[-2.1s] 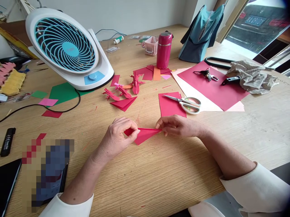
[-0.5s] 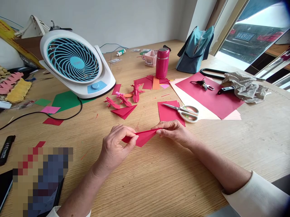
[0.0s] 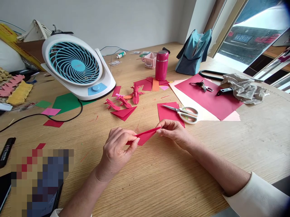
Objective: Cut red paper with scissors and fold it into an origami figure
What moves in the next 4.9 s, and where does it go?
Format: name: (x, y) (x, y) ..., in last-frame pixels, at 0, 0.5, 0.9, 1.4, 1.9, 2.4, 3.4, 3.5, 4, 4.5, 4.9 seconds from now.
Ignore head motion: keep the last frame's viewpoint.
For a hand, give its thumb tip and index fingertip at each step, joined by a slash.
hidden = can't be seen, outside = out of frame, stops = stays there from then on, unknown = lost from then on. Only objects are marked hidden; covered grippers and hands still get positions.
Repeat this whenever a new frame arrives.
folded red paper: (144, 136) (144, 136) (144, 137) (143, 137) (142, 139) (142, 142) (141, 155) (141, 155) (141, 154) (140, 151) (139, 149)
left hand: (136, 139)/(136, 142) (136, 140)/(137, 143) (136, 139)/(137, 143) (134, 138)/(135, 142) (135, 135)/(134, 139) (136, 138)/(135, 133) (135, 147)/(138, 148) (136, 146)/(138, 147) (133, 151)/(137, 150) (131, 163)/(142, 151) (130, 162)/(142, 150)
right hand: (157, 132)/(158, 130) (157, 130)/(158, 130) (159, 129)/(160, 131) (158, 129)/(161, 132) (157, 128)/(161, 133) (158, 135)/(160, 138) (158, 149)/(161, 155) (159, 150)/(161, 156) (161, 151)/(160, 157) (160, 154)/(153, 152) (159, 156)/(150, 152)

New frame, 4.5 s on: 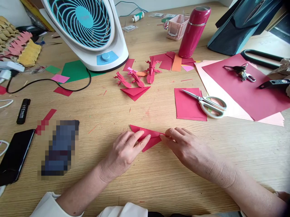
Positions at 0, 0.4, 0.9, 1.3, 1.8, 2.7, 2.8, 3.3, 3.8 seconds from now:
folded red paper: (149, 136) (147, 134) (148, 132) (148, 131) (149, 130) (150, 131) (150, 131) (148, 128) (148, 128)
left hand: (137, 145)/(151, 136) (136, 144)/(150, 135) (137, 146)/(152, 136) (135, 145)/(151, 136) (140, 147)/(152, 137) (140, 149)/(151, 137) stops
right hand: (170, 143)/(162, 139) (169, 145)/(159, 138) (169, 143)/(161, 140) (170, 143)/(162, 139) (169, 143)/(162, 138) (171, 145)/(163, 139) (171, 146)/(161, 136) (166, 146)/(157, 134) (164, 145)/(156, 133)

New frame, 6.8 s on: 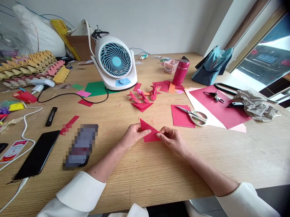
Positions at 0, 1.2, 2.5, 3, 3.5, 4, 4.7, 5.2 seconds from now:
folded red paper: (150, 132) (145, 130) (150, 123) (148, 125) (149, 130) (150, 131) (149, 132) (149, 125)
left hand: (152, 130)/(151, 128) (147, 125)/(147, 127) (145, 124)/(142, 130) (146, 125)/(142, 132) (148, 127)/(142, 133) (147, 129)/(147, 133) (148, 129)/(148, 129) (150, 130)/(147, 129)
right hand: (157, 134)/(162, 139) (147, 129)/(154, 137) (154, 124)/(156, 126) (154, 132)/(147, 131) (155, 133)/(150, 132) (154, 134)/(150, 133) (155, 135)/(150, 135) (150, 130)/(153, 133)

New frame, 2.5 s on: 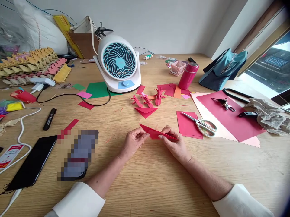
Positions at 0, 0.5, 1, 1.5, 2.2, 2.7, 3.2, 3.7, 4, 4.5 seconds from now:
folded red paper: (155, 133) (153, 136) (154, 141) (154, 142) (153, 144) (154, 136) (154, 136) (154, 136) (156, 139) (156, 140)
left hand: (150, 134)/(145, 139) (151, 136)/(146, 143) (153, 139)/(146, 144) (152, 141)/(151, 144) (153, 140)/(152, 139) (154, 141)/(152, 140) (154, 140)/(152, 139) (154, 141)/(154, 141) (155, 144)/(155, 145) (155, 143)/(155, 145)
right hand: (160, 135)/(162, 137) (159, 144)/(152, 143) (160, 144)/(155, 144) (160, 146)/(155, 146) (160, 147)/(155, 148) (155, 142)/(158, 145) (155, 143)/(157, 145) (156, 141)/(158, 143) stops

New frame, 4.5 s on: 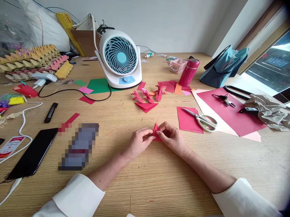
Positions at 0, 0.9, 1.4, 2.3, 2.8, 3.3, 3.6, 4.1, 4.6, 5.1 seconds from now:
folded red paper: (156, 133) (161, 137) (161, 136) (158, 134) (157, 133) (158, 134) (160, 134) (159, 137) (158, 136) (157, 134)
left hand: (155, 136)/(155, 138) (156, 138)/(155, 139) (157, 138)/(154, 140) (154, 130)/(152, 131) (154, 131)/(154, 131) (155, 131)/(154, 133) (154, 132)/(154, 135) (155, 133)/(154, 136) (154, 133)/(153, 136) (152, 132)/(152, 134)
right hand: (157, 132)/(160, 135) (159, 129)/(162, 131) (161, 128)/(163, 130) (162, 127)/(165, 128) (161, 130)/(164, 132) (162, 128)/(166, 129) (163, 127)/(166, 128) (161, 127)/(166, 132) (162, 126)/(164, 130) (161, 130)/(164, 132)

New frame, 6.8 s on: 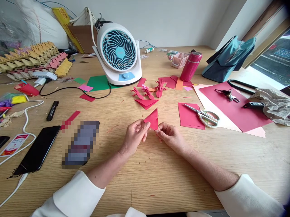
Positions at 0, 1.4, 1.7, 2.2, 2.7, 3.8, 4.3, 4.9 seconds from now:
folded red paper: (153, 119) (152, 120) (152, 120) (156, 123) (156, 124) (155, 127) stops
left hand: (151, 123)/(150, 128) (152, 125)/(147, 129) (152, 125)/(147, 129) (156, 129)/(152, 133) (154, 128)/(149, 133) (156, 133)/(149, 137) (157, 133)/(151, 137) (156, 131)/(152, 135)

